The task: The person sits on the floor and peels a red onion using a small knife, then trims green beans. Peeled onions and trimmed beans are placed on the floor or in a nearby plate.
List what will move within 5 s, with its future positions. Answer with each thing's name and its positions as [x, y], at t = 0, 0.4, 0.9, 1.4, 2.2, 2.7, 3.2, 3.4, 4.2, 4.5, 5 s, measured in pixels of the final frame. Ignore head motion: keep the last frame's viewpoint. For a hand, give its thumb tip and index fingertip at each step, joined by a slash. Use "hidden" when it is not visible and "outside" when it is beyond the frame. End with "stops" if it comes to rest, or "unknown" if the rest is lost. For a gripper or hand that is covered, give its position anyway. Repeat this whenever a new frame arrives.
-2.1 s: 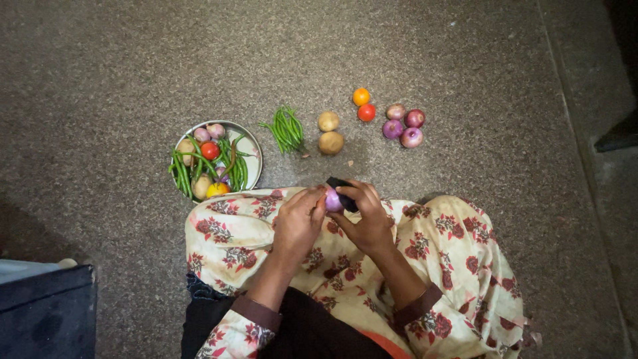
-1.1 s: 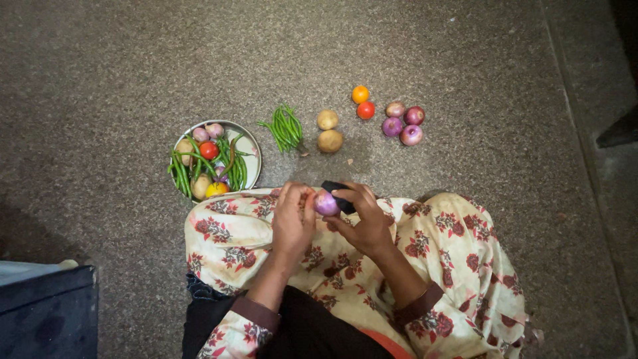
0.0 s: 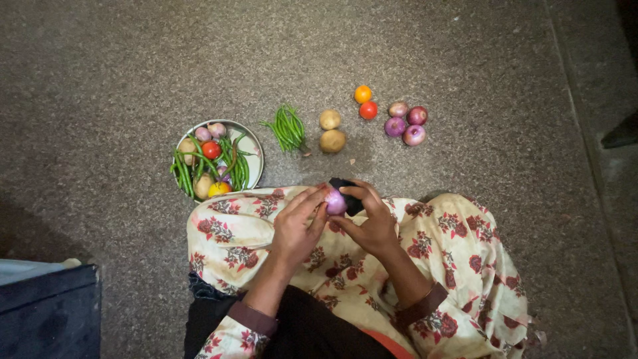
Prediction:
left hand: [325, 205]/[326, 188] [324, 202]/[327, 190] [321, 202]/[324, 189] [321, 203]/[320, 194] [306, 195]/[305, 196] [315, 199]/[317, 180] [321, 203]/[318, 179] [322, 204]/[319, 180] [322, 203]/[318, 182] [321, 203]/[318, 182] [315, 205]/[313, 182]
right hand: [332, 221]/[344, 189] [332, 221]/[343, 190] [332, 221]/[343, 189] [329, 225]/[339, 193] [327, 226]/[341, 194] [337, 208]/[345, 190] [344, 210]/[338, 191] [345, 207]/[340, 190] [344, 205]/[340, 187] [346, 205]/[341, 186] [364, 196]/[358, 193]

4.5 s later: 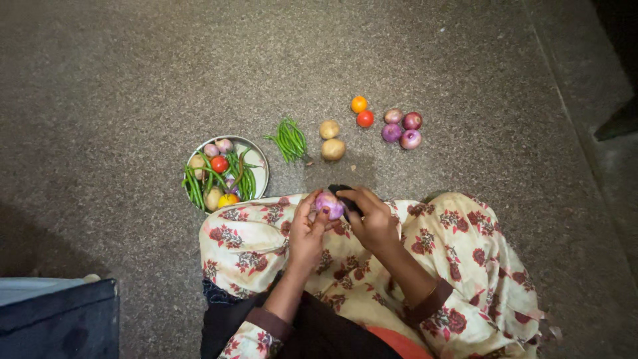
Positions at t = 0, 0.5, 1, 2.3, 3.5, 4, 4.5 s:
red onion: [329, 206] [327, 204] [325, 201] [329, 203] [352, 217] [333, 210] [347, 208]
small black cloth: [347, 199] [358, 202] [348, 200] [340, 196] [363, 220] [350, 211] [362, 208]
left hand: [325, 209]/[321, 189] [320, 211]/[317, 190] [324, 209]/[315, 185] [331, 207]/[323, 194] [324, 204]/[342, 211] [335, 208]/[337, 198] [337, 213]/[337, 199]
right hand: [349, 209]/[342, 191] [367, 201]/[360, 198] [359, 209]/[355, 193] [343, 207]/[341, 194] [370, 207]/[359, 201] [341, 219]/[341, 198] [350, 221]/[351, 195]

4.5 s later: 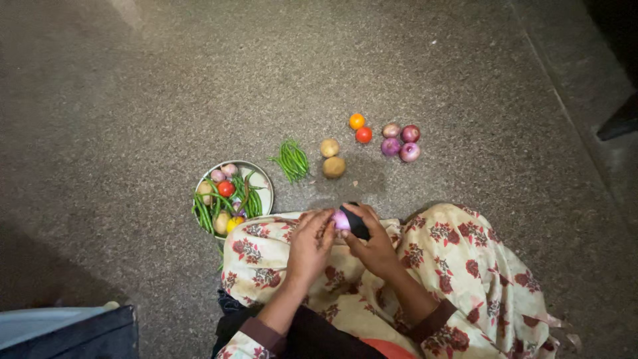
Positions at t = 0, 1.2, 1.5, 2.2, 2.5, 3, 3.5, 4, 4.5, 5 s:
red onion: [340, 220] [334, 219] [332, 219] [328, 226] [332, 222] [325, 212] [329, 210] stops
small black cloth: [355, 220] [351, 221] [363, 212] [326, 219] [334, 209] [331, 210] [340, 203] [334, 205] [341, 204] [339, 201]
left hand: [330, 226]/[330, 212] [330, 224]/[330, 208] [330, 225]/[324, 204] [326, 231]/[324, 207] [331, 234]/[324, 207] [323, 214]/[327, 206] [328, 217]/[327, 200] [325, 214]/[323, 206] [324, 220]/[322, 201] [331, 216]/[321, 198]
right hand: [343, 234]/[343, 208] [346, 228]/[349, 201] [362, 217]/[360, 195] [337, 221]/[326, 215] [342, 202]/[330, 203] [333, 217]/[330, 203] [342, 199]/[332, 196] [335, 205]/[328, 199] [346, 199]/[339, 192] [341, 200]/[333, 193]

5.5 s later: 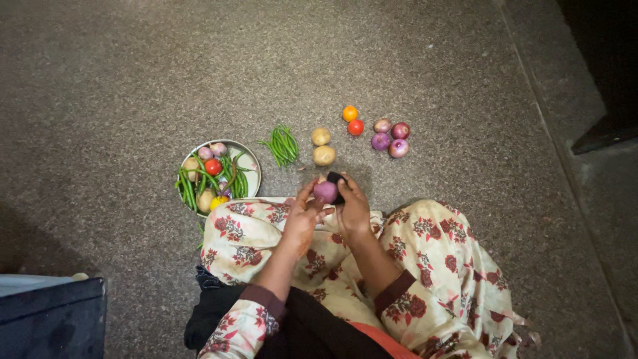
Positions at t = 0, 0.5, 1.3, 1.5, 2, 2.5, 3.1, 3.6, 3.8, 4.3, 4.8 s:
left hand: [322, 199]/[318, 179] [323, 198]/[314, 180] [327, 199]/[316, 178] [322, 198]/[318, 179] [331, 203]/[318, 188] [323, 204]/[316, 183] [332, 207]/[310, 179] [323, 205]/[313, 187] [334, 205]/[318, 185] [323, 207]/[312, 185] [330, 204]/[315, 187]

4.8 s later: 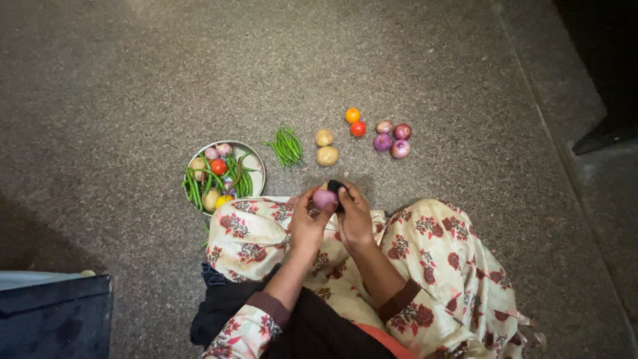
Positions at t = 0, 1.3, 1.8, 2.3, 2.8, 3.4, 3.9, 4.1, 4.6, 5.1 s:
red onion: [325, 198] [330, 194] [388, 141] [398, 129] [397, 131] stops
small black cloth: [337, 189] [349, 200] [397, 153] [405, 137] [406, 140] [334, 197] [333, 221] [333, 221] [337, 224] [338, 217]
reddish-green chili: [239, 170] [239, 170] [239, 170] [239, 170] [239, 170] [239, 170] [239, 170] [239, 170] [258, 174] [280, 178]
left hand: [331, 206]/[317, 189] [325, 202]/[320, 184] [348, 251]/[346, 222] [345, 248]/[349, 228] [343, 250]/[349, 229] [345, 239]/[344, 222] [267, 193]/[271, 182] [234, 177]/[233, 175] [238, 181]/[232, 185] [236, 179]/[234, 181]
right hand: [343, 189]/[335, 182] [330, 211]/[340, 186] [377, 152]/[396, 140] [388, 143]/[406, 126] [390, 149]/[411, 131] [331, 199]/[335, 187] [329, 227]/[333, 218] [331, 227]/[333, 219] [334, 230]/[337, 223] [334, 221]/[337, 215]

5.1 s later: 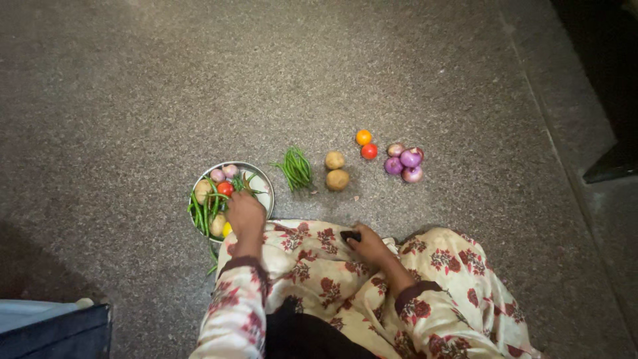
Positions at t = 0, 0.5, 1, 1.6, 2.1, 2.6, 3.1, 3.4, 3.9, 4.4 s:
small black cloth: [351, 236] [345, 219] [341, 221] [345, 228] [349, 223] [359, 213] [351, 213] [343, 220] [341, 222] [345, 215]
reddish-green chili: [293, 199] [322, 206] [344, 204] [348, 210] [352, 225] [360, 228] [353, 219] [346, 210] [343, 213] [348, 228]
left hand: [248, 197]/[246, 198] [322, 223]/[318, 216] [337, 238]/[334, 233] [343, 249]/[337, 251] [344, 256]/[336, 258] [342, 257]/[339, 256] [336, 243]/[339, 248] [336, 237]/[339, 244] [339, 245]/[337, 248] [336, 255]/[333, 257]
right hand: [347, 240]/[350, 234] [366, 217]/[352, 213] [348, 232]/[341, 218] [348, 232]/[344, 224] [355, 220]/[348, 214] [368, 207]/[362, 199] [360, 212]/[355, 202] [346, 223]/[342, 218] [343, 224]/[338, 218] [351, 208]/[345, 200]

